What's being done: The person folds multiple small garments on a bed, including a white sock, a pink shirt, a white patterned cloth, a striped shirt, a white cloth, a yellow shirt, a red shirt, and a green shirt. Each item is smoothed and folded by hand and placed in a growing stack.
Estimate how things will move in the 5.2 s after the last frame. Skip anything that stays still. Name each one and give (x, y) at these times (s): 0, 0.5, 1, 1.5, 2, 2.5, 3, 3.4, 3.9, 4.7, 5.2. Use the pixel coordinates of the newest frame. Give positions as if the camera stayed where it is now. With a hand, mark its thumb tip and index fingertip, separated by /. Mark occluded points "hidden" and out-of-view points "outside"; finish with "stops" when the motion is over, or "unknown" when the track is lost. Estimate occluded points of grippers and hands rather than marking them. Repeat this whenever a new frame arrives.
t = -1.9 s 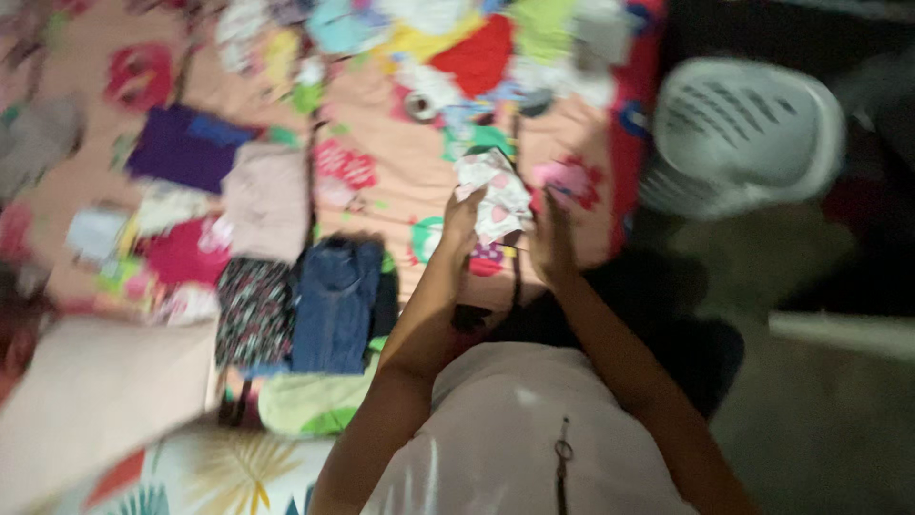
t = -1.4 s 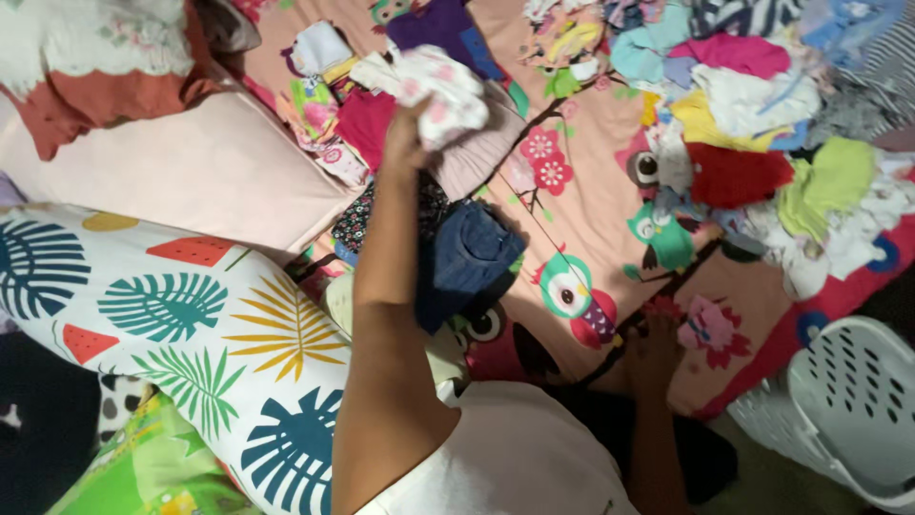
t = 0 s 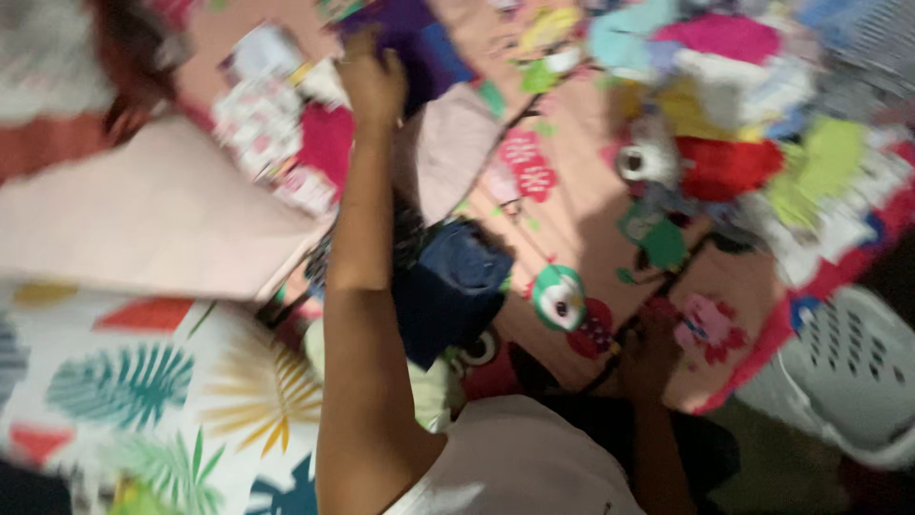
navy and white striped dress: hidden outside (724, 166) (674, 321) (652, 329) (652, 330) (791, 331) (845, 352) (690, 328) (683, 325) (691, 330)
left hand: (388, 54)/(371, 27) outside (689, 214)/(668, 175) (596, 211)/(583, 217) (620, 287)/(639, 269) (647, 321)/(677, 298) (706, 121)/(741, 97) (594, 139)/(631, 150) (618, 273)/(633, 262) (633, 295)/(653, 272) (670, 337)/(681, 301)
right hand: (627, 337)/(640, 313) (629, 333)/(648, 309) (648, 322)/(691, 305) (773, 352)/(784, 349) (664, 361)/(682, 344) (675, 390)/(700, 383) outside outside (696, 359)/(696, 344) (759, 404)/(779, 402) (765, 410)/(759, 409)

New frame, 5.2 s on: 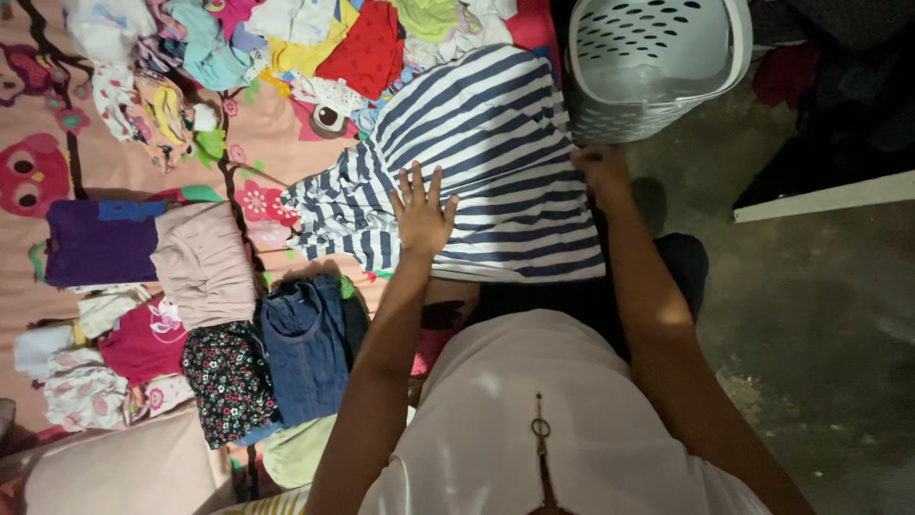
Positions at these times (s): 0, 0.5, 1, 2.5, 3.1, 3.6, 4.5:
navy and white striped dress: (465, 175) (468, 174) (465, 174) (465, 170) (457, 179) (448, 183) (349, 48)
left hand: (455, 196)/(437, 167) (456, 195)/(437, 166) (462, 190)/(451, 160) (448, 165)/(434, 142) (446, 177)/(438, 150) (284, 193)/(245, 196) (111, 126)/(120, 122)
right hand: (570, 159)/(575, 160) (582, 213)/(594, 169) (572, 126)/(575, 120) (460, 151)/(455, 126) (474, 159)/(472, 131) (537, 112)/(556, 101) outside

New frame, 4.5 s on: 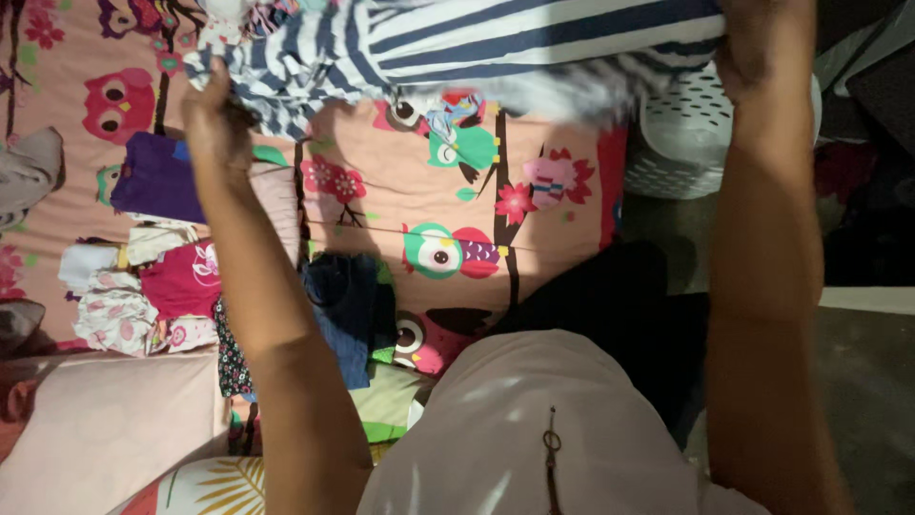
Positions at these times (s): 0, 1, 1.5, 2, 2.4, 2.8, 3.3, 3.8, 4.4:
navy and white striped dress: (465, 50) (495, 178) (493, 173) (508, 166) (518, 149) (516, 145) (518, 154) (517, 176) (514, 185)
left hand: (230, 75)/(237, 74) (358, 207)/(347, 202) (442, 183)/(438, 155) (471, 185)/(466, 156) (507, 190)/(502, 161) (504, 177)/(493, 153) (521, 156)/(523, 139) (502, 168)/(502, 158) (420, 165)/(428, 154)
right hand: (743, 0)/outside (607, 224)/(618, 224) (493, 191)/(503, 159) (545, 187)/(564, 158) (532, 188)/(534, 167) (610, 138)/(623, 113) (604, 80)/(625, 57) (641, 170)/(628, 164) (666, 189)/(650, 182)

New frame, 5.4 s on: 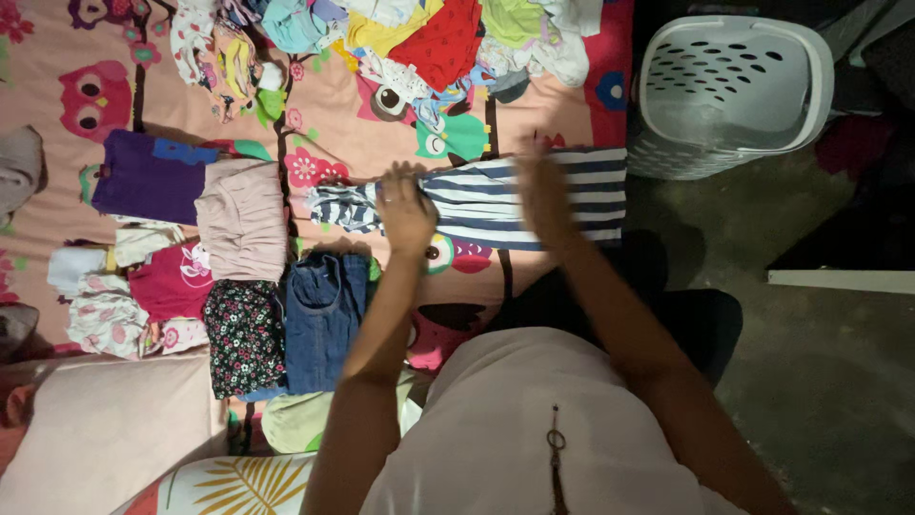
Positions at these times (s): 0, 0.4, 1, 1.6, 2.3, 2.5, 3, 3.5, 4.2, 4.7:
navy and white striped dress: (476, 200) (478, 198) (478, 193) (481, 192) (481, 193) (480, 193) (453, 195) (448, 200) (461, 200) (448, 208)
left hand: (421, 196)/(408, 169) (376, 187)/(349, 171) (517, 207)/(511, 174) (526, 185)/(512, 151) (575, 186)/(571, 150) (535, 197)/(527, 164) (439, 187)/(448, 178) (437, 202)/(417, 178) (475, 205)/(460, 177) (420, 190)/(452, 196)
right hand: (525, 178)/(520, 157) (510, 189)/(518, 159) (587, 191)/(620, 176) (598, 192)/(610, 189) (602, 192)/(612, 193) (606, 190)/(615, 189) (462, 218)/(459, 193) (476, 211)/(483, 180) (506, 211)/(510, 190) (445, 217)/(446, 188)

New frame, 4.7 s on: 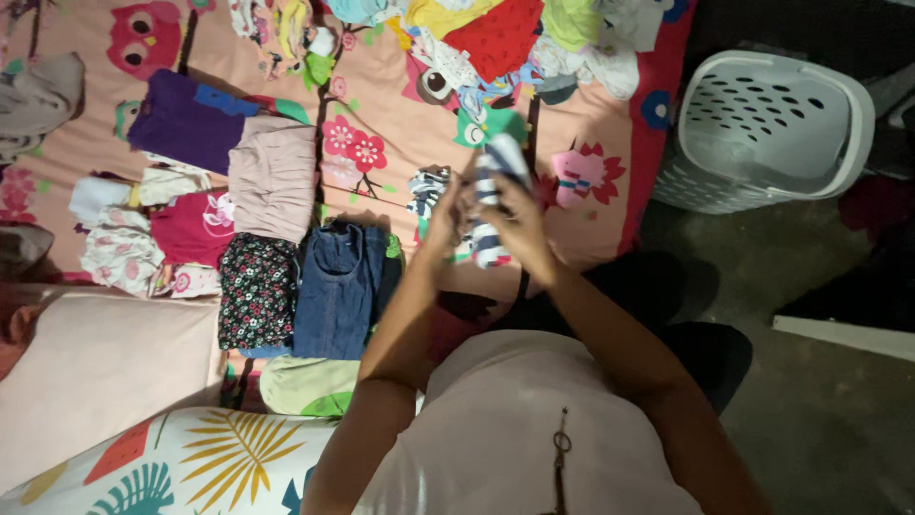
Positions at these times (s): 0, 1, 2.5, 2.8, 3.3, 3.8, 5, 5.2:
navy and white striped dress: (479, 200) (454, 205) (472, 195) (466, 193) (467, 192) (407, 230) (314, 299) (314, 299)
left hand: (452, 178)/(481, 190) (452, 206)/(447, 179) (450, 199)/(445, 179) (457, 207)/(436, 180) (443, 190)/(439, 185) (363, 225)/(369, 210) (366, 210)/(320, 173) (399, 86)/(391, 67)
right hand: (479, 208)/(484, 179) (462, 225)/(461, 194) (467, 237)/(467, 205) (457, 232)/(460, 202) (448, 225)/(441, 198) (517, 200)/(517, 179) (526, 201)/(527, 180) (523, 209)/(524, 186)

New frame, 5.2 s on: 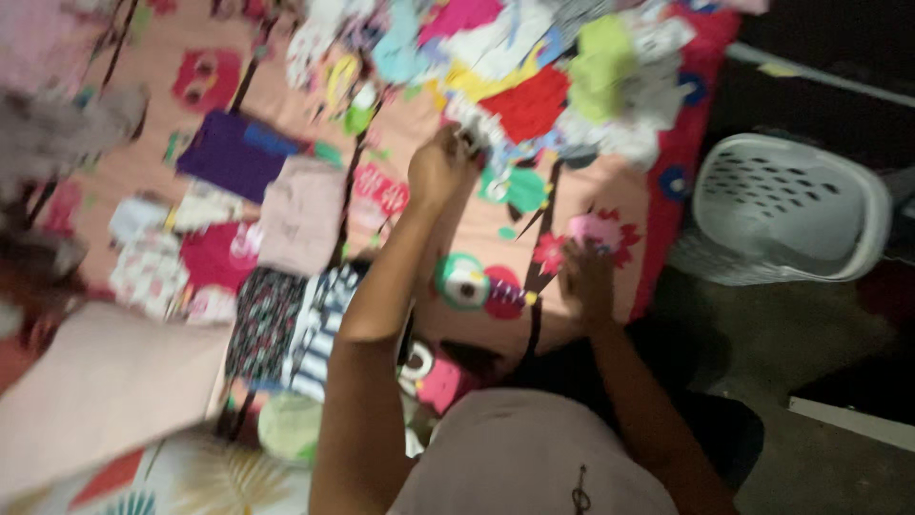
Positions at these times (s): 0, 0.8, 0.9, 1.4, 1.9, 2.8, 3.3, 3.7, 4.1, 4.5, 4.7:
white baby pants with pale blue print: (505, 39) (532, 68) (546, 132) (550, 259) (551, 254) stops
left hand: (458, 147)/(453, 130) (491, 79)/(472, 65) (500, 143)/(489, 120) (522, 278)/(523, 248) (477, 242)/(457, 225) (512, 226)/(527, 221) (473, 231)/(467, 224) (453, 216)/(470, 225) (476, 231)/(469, 236) (575, 257)/(560, 233) (550, 239)/(546, 230)
right hand: (561, 270)/(565, 248) (575, 265)/(577, 243) (589, 260)/(596, 242) (547, 260)/(560, 245) (629, 269)/(640, 264) (550, 256)/(558, 231) (607, 239)/(621, 233) (536, 229)/(537, 213) (609, 254)/(631, 245) stops

